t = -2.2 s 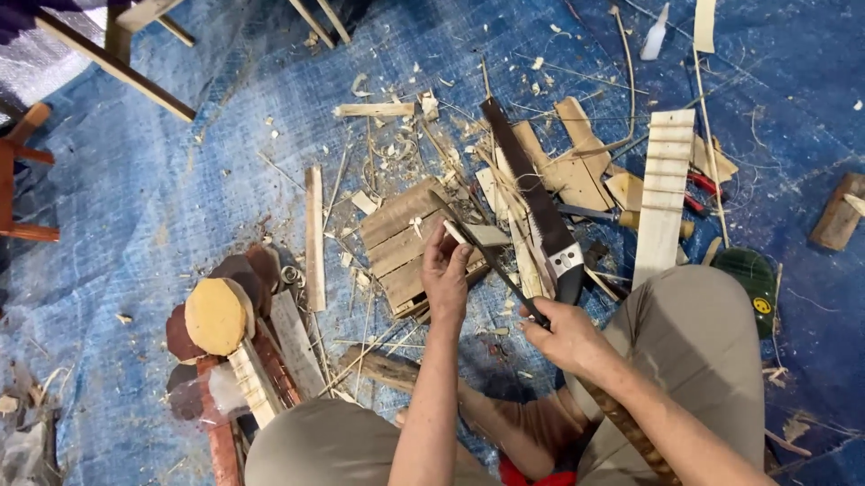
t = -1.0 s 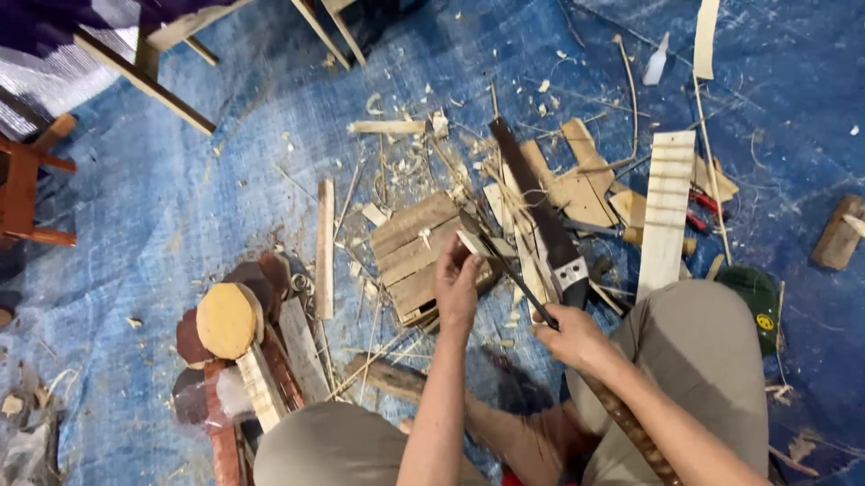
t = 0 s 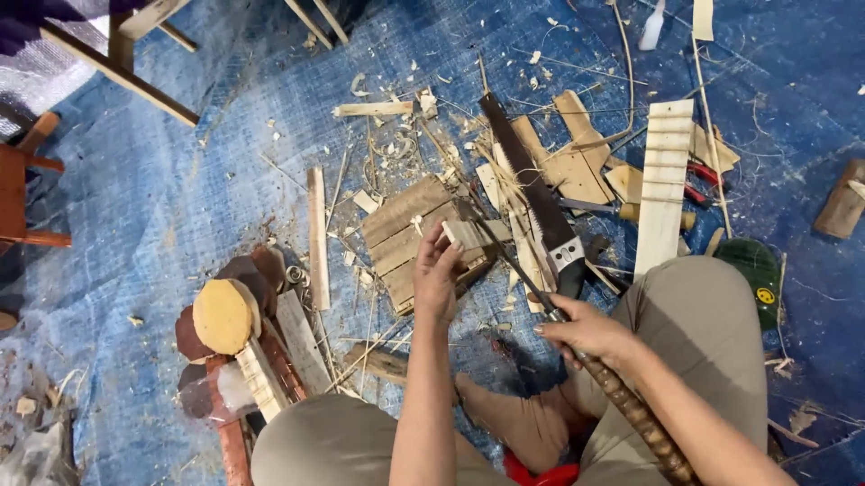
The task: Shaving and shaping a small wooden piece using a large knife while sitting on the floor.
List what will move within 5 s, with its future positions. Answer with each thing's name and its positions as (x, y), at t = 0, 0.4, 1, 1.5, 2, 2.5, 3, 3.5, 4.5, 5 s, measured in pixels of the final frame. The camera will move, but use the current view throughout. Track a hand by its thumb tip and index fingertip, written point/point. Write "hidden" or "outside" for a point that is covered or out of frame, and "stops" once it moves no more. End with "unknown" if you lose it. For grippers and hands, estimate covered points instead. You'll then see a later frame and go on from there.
small flat pale wooden piece: (476, 234) (471, 232) (474, 236) (477, 236) (477, 230) (473, 232) (480, 236) (408, 219) (408, 228) (390, 222)
large curved knife with long wooden handle: (562, 320) (555, 320) (550, 326) (554, 326) (549, 323) (558, 315) (558, 313) (535, 326) (522, 321) (498, 327)
left hand: (462, 242)/(442, 218) (456, 239)/(432, 219) (458, 241)/(434, 222) (462, 238)/(439, 219) (463, 236)/(439, 216) (463, 236)/(437, 218) (492, 247)/(459, 223) (369, 214)/(347, 193) (373, 232)/(346, 206) (360, 223)/(327, 199)
right hand: (541, 330)/(538, 302) (538, 335)/(532, 311) (535, 342)/(527, 323) (539, 340)/(529, 320) (537, 343)/(530, 323) (544, 330)/(538, 314) (545, 325)/(541, 312) (527, 341)/(516, 320) (507, 332)/(502, 314) (478, 342)/(471, 318)

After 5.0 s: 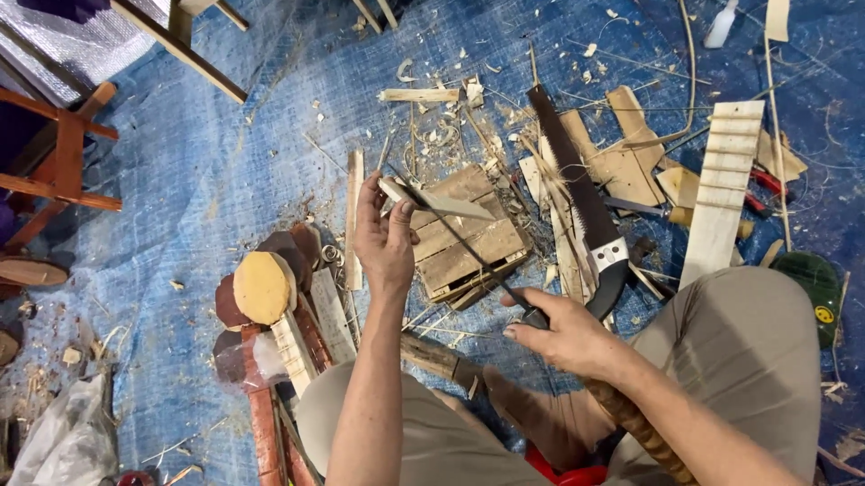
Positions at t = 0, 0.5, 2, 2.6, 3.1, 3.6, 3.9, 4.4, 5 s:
small flat pale wooden piece: (435, 203) (434, 195) (429, 210) (437, 208) (433, 204) (439, 216) (448, 217) (446, 209) (449, 221)
large curved knife with long wooden handle: (537, 319) (537, 310) (550, 307) (536, 321) (567, 299) (557, 309) (555, 310) (537, 324) (562, 308)
left hand: (405, 202)/(374, 175) (401, 197)/(370, 169) (411, 209)/(382, 178) (406, 209)/(375, 178) (408, 194)/(382, 201) (385, 197)/(378, 217) (416, 204)/(390, 191) (425, 229)/(383, 185) (401, 243)/(374, 201)
right hand: (515, 332)/(508, 307) (518, 323)/(510, 296) (530, 318)/(524, 297) (516, 329)/(509, 299) (547, 316)/(540, 293) (541, 324)/(534, 301) (540, 324)/(535, 301) (517, 341)/(509, 307) (543, 320)/(538, 293)

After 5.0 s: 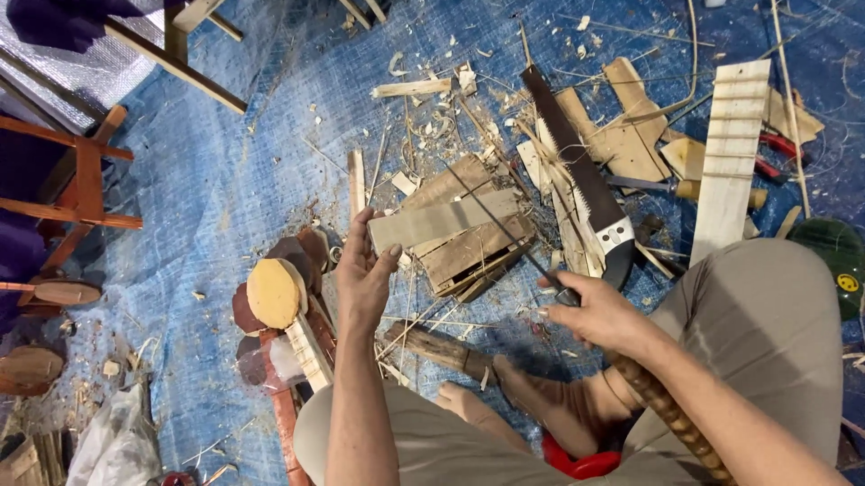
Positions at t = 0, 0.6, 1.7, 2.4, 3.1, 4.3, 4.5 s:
small flat pale wooden piece: (443, 220) (469, 224) (505, 217) (507, 206) (508, 213) (427, 209) (421, 210)
large curved knife with long wooden handle: (569, 298) (575, 299) (597, 299) (597, 300) (592, 303) (551, 316) (551, 313)
left hand: (397, 248)/(366, 208) (387, 221)/(376, 194) (505, 217)/(505, 199) (505, 217)/(469, 178) (500, 220)/(471, 184) (409, 217)/(366, 176) (397, 220)/(353, 181)
right hand: (549, 312)/(543, 285) (557, 313)/(550, 291) (579, 314)/(572, 289) (581, 315)/(575, 291) (571, 317)/(566, 294) (535, 332)/(524, 309) (534, 330)/(523, 307)

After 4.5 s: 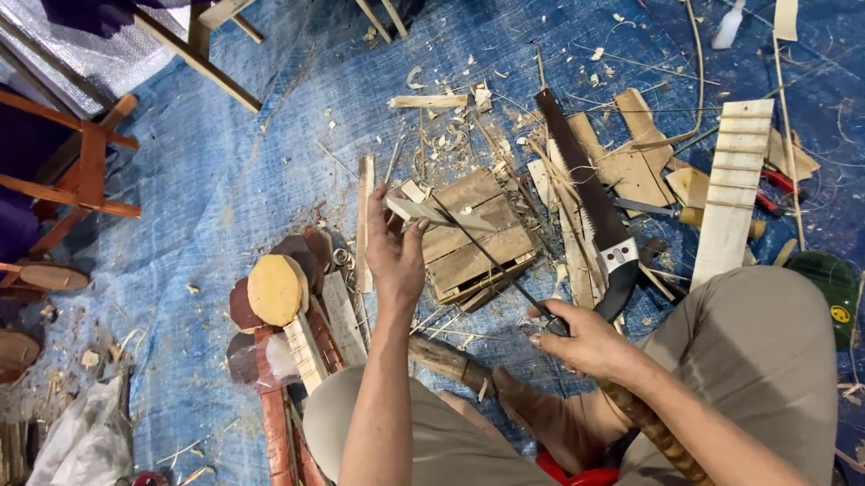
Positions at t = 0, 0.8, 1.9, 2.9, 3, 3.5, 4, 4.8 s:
large curved knife with long wooden handle: (558, 327) (545, 329) (559, 322) (546, 324) (539, 332) (540, 326) (541, 321) (541, 331)
right hand: (541, 342)/(530, 319) (526, 340)/(517, 312) (543, 333)/(534, 313) (530, 340)/(519, 315) (522, 343)/(510, 316) stops

